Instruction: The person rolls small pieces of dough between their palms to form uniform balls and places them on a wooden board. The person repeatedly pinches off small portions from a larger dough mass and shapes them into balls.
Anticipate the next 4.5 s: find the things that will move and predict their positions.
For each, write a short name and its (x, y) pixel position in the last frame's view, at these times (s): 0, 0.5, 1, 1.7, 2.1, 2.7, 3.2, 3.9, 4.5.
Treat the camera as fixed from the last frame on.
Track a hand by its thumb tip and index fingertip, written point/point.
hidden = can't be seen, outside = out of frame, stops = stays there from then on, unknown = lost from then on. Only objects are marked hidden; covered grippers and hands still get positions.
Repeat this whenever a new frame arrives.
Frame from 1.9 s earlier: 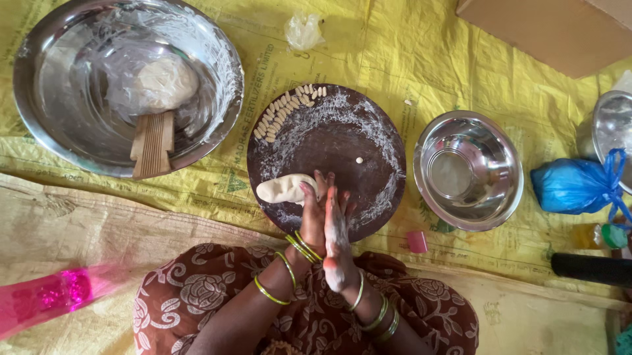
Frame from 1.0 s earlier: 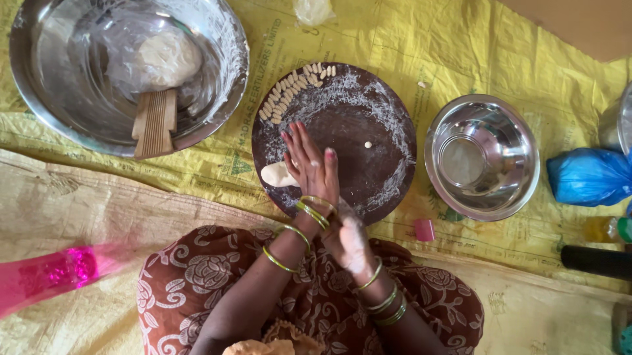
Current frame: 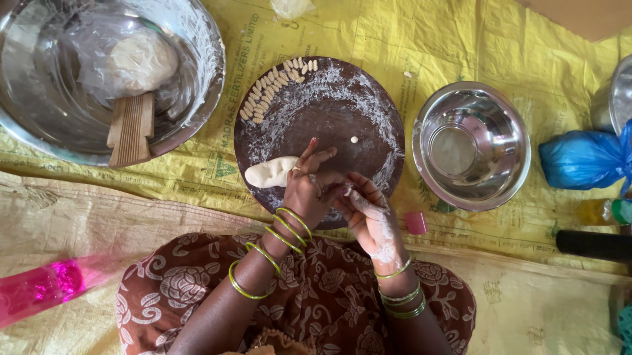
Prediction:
small dough ball: (348, 190) (346, 191) (363, 173) (347, 144) stops
left hand: (343, 191)/(343, 181) (345, 191)/(342, 182) (286, 140)/(283, 130) (279, 139)/(283, 129) (277, 142)/(286, 135) (282, 144)/(291, 147) (289, 157)/(308, 169) (300, 158)/(345, 163) (312, 182)/(333, 160)
right hand: (356, 191)/(351, 173) (358, 190)/(350, 175) (363, 170)/(363, 163) (362, 166)/(361, 160) (293, 186)/(305, 173) (302, 188)/(301, 174) (302, 189)/(308, 183) (325, 210)/(325, 203) (304, 260)/(305, 191)

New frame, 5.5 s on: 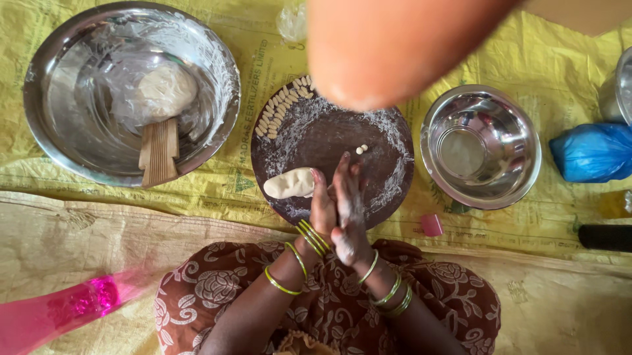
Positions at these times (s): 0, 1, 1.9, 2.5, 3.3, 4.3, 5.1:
dough log: (289, 183) (289, 183) (310, 183) (310, 183) (291, 184) (274, 187) (274, 187)
small dough ball: hidden (361, 186) (364, 156) stops
left hand: (327, 195)/(349, 162) (276, 165)/(305, 146) (248, 152)/(272, 137) (282, 167)/(293, 160) (284, 171)/(291, 175) (290, 160)/(346, 156) (286, 165)/(334, 150)
right hand: (342, 231)/(342, 170) (369, 190)/(362, 178) (311, 200)/(315, 186) (317, 196)/(322, 192) (318, 196)/(320, 190) (332, 210)/(330, 203) (332, 223)/(316, 202)

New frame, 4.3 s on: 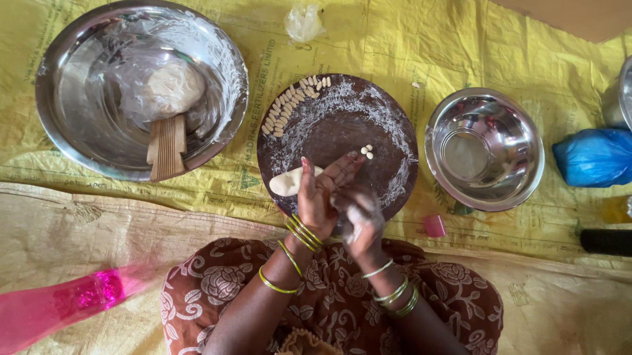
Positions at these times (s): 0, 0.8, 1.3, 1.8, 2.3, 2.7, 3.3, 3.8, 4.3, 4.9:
small dough ball: (369, 156) (369, 156) (369, 156) (369, 156) (369, 156) (369, 156) (369, 156) (369, 156) (374, 159) (380, 163)
small dough ball: hidden hidden hidden hidden hidden hidden (386, 181) (376, 161) stops
left hand: (299, 158)/(353, 155) (295, 162)/(341, 149) (285, 159)/(336, 139) (317, 168)/(358, 155) (331, 228)/(327, 180) (290, 166)/(317, 155) (284, 161)/(312, 145) (281, 160)/(311, 144) (281, 158)/(316, 141) (274, 157)/(309, 141)
right hand: (338, 207)/(337, 200) (338, 221)/(323, 199) (341, 223)/(322, 205) (329, 229)/(332, 188) (335, 227)/(330, 181) (337, 201)/(330, 191) (396, 179)/(390, 174) (396, 176)/(398, 168) (377, 158)/(385, 156) (379, 162)/(395, 159)

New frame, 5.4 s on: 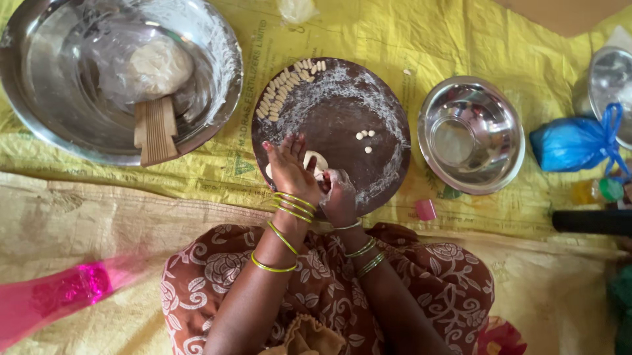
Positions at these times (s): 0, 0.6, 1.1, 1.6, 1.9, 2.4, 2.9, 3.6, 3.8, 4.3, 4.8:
dough log: (312, 164) (303, 158) (295, 160) stops
small dough ball: hidden hidden (328, 190) (353, 184) (350, 180) hidden hidden hidden hidden (336, 185) hidden
left hand: (266, 146)/(292, 134) (298, 154)/(322, 160) (283, 157)/(312, 168) (307, 147)/(342, 144) (324, 139)/(374, 142) (300, 136)/(352, 122) (301, 137)/(334, 125) (306, 144)/(350, 138) (294, 139)/(340, 131) (292, 138)/(337, 123) (300, 137)/(349, 131)
right hand: (320, 184)/(326, 173) (325, 176)/(329, 170) (327, 190)/(323, 188) (360, 190)/(353, 181) (353, 186)/(356, 181) (332, 204)/(329, 184) (340, 211)/(332, 183) (343, 198)/(336, 166) (344, 195)/(337, 171) (341, 199)/(334, 186) (344, 185)/(336, 171)

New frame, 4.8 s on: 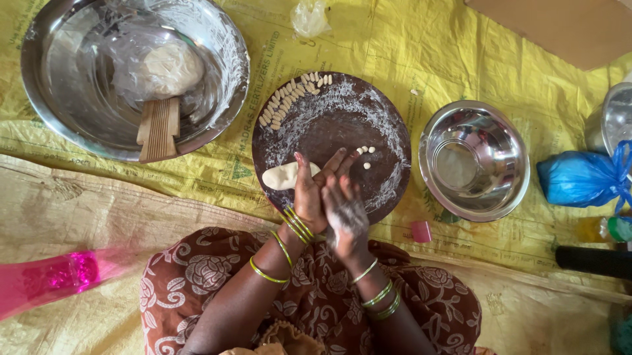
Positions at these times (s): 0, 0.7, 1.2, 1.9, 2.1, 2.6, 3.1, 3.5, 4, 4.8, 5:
small dough ball: hidden hidden hidden hidden hidden (313, 190) (320, 194) (326, 197) (335, 202) hidden hidden
left hand: (291, 153)/(344, 148) (280, 153)/(326, 145) (269, 154)/(312, 141) (308, 163)/(322, 161) (312, 161)/(322, 168) (284, 154)/(308, 158) (301, 166)/(310, 173) (282, 162)/(316, 175) (293, 162)/(320, 172) (302, 164)/(339, 161) (279, 159)/(317, 147)
right hand: (333, 204)/(325, 190) (372, 183)/(364, 185) (399, 166)/(396, 157) (316, 195)/(321, 183) (321, 194)/(321, 181) (323, 186)/(325, 184) (315, 196)/(316, 185) (321, 199)/(318, 195) (343, 202)/(341, 196) (322, 216)/(328, 188) (323, 229)/(318, 201)

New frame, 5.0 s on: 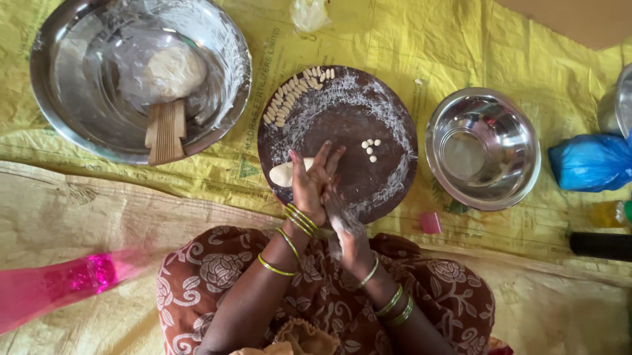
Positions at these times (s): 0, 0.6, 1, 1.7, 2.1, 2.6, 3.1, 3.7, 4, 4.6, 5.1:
small dough ball: hidden hidden hidden hidden hidden hidden (344, 186) (366, 188) (385, 190) (376, 187) (401, 177)
left hand: (289, 154)/(327, 143) (292, 150)/(336, 143) (299, 148)/(340, 139) (318, 145)/(361, 139) (314, 143)/(356, 136) (321, 146)/(363, 142) (305, 140)/(350, 133) (353, 147)/(369, 137) (381, 193)/(391, 185) (371, 166)/(371, 168) (356, 152)/(360, 144)
right hand: (335, 223)/(329, 194) (340, 216)/(328, 188) (347, 207)/(340, 191) (341, 211)/(346, 177) (352, 216)/(349, 177) (357, 210)/(353, 166) (361, 209)/(351, 173) (365, 191)/(362, 183) (390, 189)/(380, 181) (380, 189)/(377, 186) (405, 180)/(403, 172)

